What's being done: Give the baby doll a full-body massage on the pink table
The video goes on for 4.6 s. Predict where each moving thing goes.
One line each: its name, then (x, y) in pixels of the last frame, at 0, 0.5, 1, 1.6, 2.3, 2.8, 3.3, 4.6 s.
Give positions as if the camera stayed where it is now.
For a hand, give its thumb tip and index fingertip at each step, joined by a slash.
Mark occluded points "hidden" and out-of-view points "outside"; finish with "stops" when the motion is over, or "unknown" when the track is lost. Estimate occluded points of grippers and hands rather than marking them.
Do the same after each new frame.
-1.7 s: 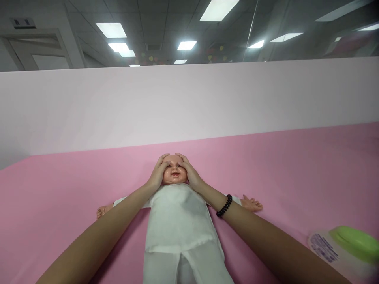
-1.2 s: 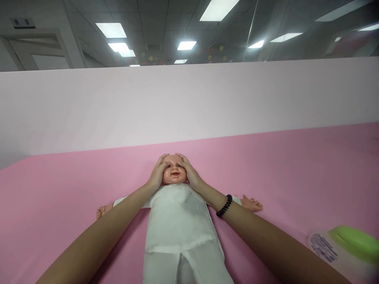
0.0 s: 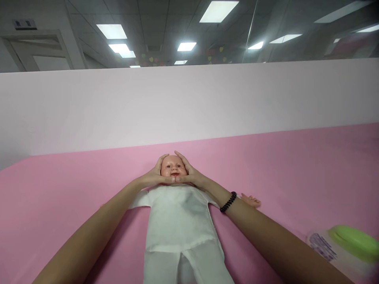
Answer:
small clear bottle with green cap: (343, 251) (343, 251) (343, 251) (343, 251) (343, 251) (343, 251) (343, 251) (347, 271)
left hand: (175, 177)/(170, 154) (173, 183)/(169, 154) (174, 184)/(168, 153) (174, 184)/(168, 153) (173, 181)/(168, 154) (173, 182)/(168, 153) (173, 183)/(169, 153) (191, 224)/(200, 203)
right hand: (176, 176)/(175, 151) (178, 182)/(175, 152) (179, 183)/(175, 152) (179, 181)/(176, 152) (178, 180)/(176, 152) (179, 180)/(176, 152) (178, 177)/(176, 152) (304, 224)/(290, 211)

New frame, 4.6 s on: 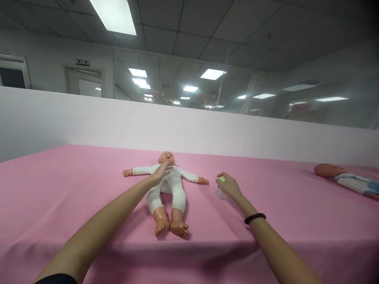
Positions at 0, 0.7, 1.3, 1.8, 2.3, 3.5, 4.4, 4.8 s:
small clear bottle with green cap: (222, 188) (203, 189) (221, 189) stops
left hand: (171, 159)/(176, 161) (185, 166)/(196, 178) (184, 159)/(191, 154) (174, 151)/(180, 151) (168, 175)/(173, 172) (165, 172)/(160, 176) (161, 171)/(159, 177) (164, 173)/(164, 169)
right hand: (218, 180)/(217, 178) (199, 177)/(200, 184) (174, 165)/(170, 154) (175, 144)/(168, 142) (164, 171)/(162, 166) (172, 171)/(173, 173) (172, 170)/(171, 175) (166, 172)/(167, 167)

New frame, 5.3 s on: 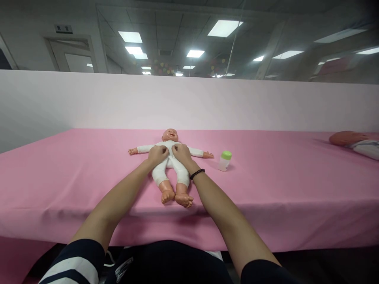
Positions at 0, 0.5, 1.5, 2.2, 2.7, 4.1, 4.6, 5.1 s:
left hand: (167, 150)/(167, 153) (167, 150)/(165, 151) (167, 149)/(164, 154) (166, 149)/(161, 153) (160, 150)/(161, 145) (154, 145)/(154, 140) (159, 150)/(159, 144) (152, 142)/(147, 137)
right hand: (174, 147)/(172, 151) (172, 148)/(175, 147) (172, 148)/(174, 151) (173, 147)/(177, 150) (176, 148)/(179, 145) (184, 145)/(184, 137) (183, 151)/(180, 145) (193, 143)/(196, 137)

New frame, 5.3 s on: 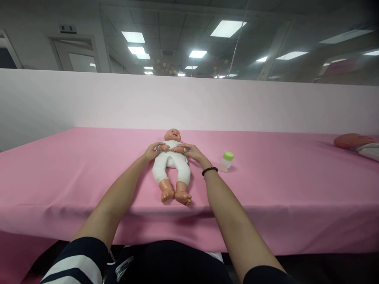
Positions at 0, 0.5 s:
left hand: (163, 151)/(164, 145) (149, 143)/(144, 138)
right hand: (183, 152)/(180, 143) (196, 143)/(200, 139)

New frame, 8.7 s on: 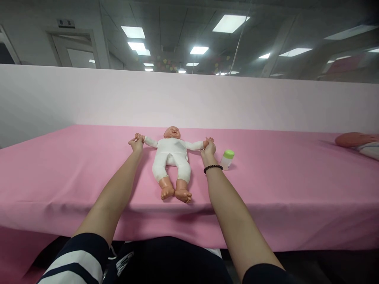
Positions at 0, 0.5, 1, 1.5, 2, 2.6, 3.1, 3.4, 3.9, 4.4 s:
baby doll in white bodysuit: (172, 154) (172, 152) (172, 154) (171, 153) (171, 155) (172, 154) (171, 150) (172, 162) (172, 156) (171, 151)
left hand: (143, 138)/(136, 139) (155, 133)/(154, 131) (156, 135)/(153, 129) (152, 158)/(153, 162) (156, 129)/(155, 130) (154, 134)/(154, 131) (154, 140)/(156, 142) (156, 133)/(155, 135) (153, 131)/(154, 130) (150, 145)/(156, 146)
right hand: (207, 139)/(207, 140) (194, 134)/(196, 132) (190, 137)/(195, 131) (197, 162)/(199, 166) (194, 132)/(194, 131) (193, 131)/(192, 132) (197, 138)/(193, 138) (193, 135)/(192, 135) (193, 130)/(190, 131) (194, 147)/(189, 151)

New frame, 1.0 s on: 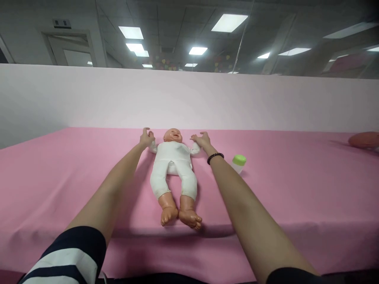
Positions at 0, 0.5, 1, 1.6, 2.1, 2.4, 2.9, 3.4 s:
baby doll in white bodysuit: (173, 159) (172, 159) (172, 160) (173, 161) (173, 156) (173, 169) (173, 162) (173, 157)
left hand: (155, 138)/(151, 131) (150, 165)/(151, 169) (154, 131)/(154, 132) (153, 137)/(152, 134) (152, 144)/(155, 147) (155, 135)/(153, 138) (151, 133)/(152, 133) (148, 150)/(155, 151)
right hand: (192, 139)/(198, 133) (203, 170)/(205, 174) (197, 134)/(197, 133) (197, 134)/(195, 134) (202, 142)/(197, 142) (196, 137)/(195, 137) (196, 132)/(193, 133) (199, 153)/(193, 157)

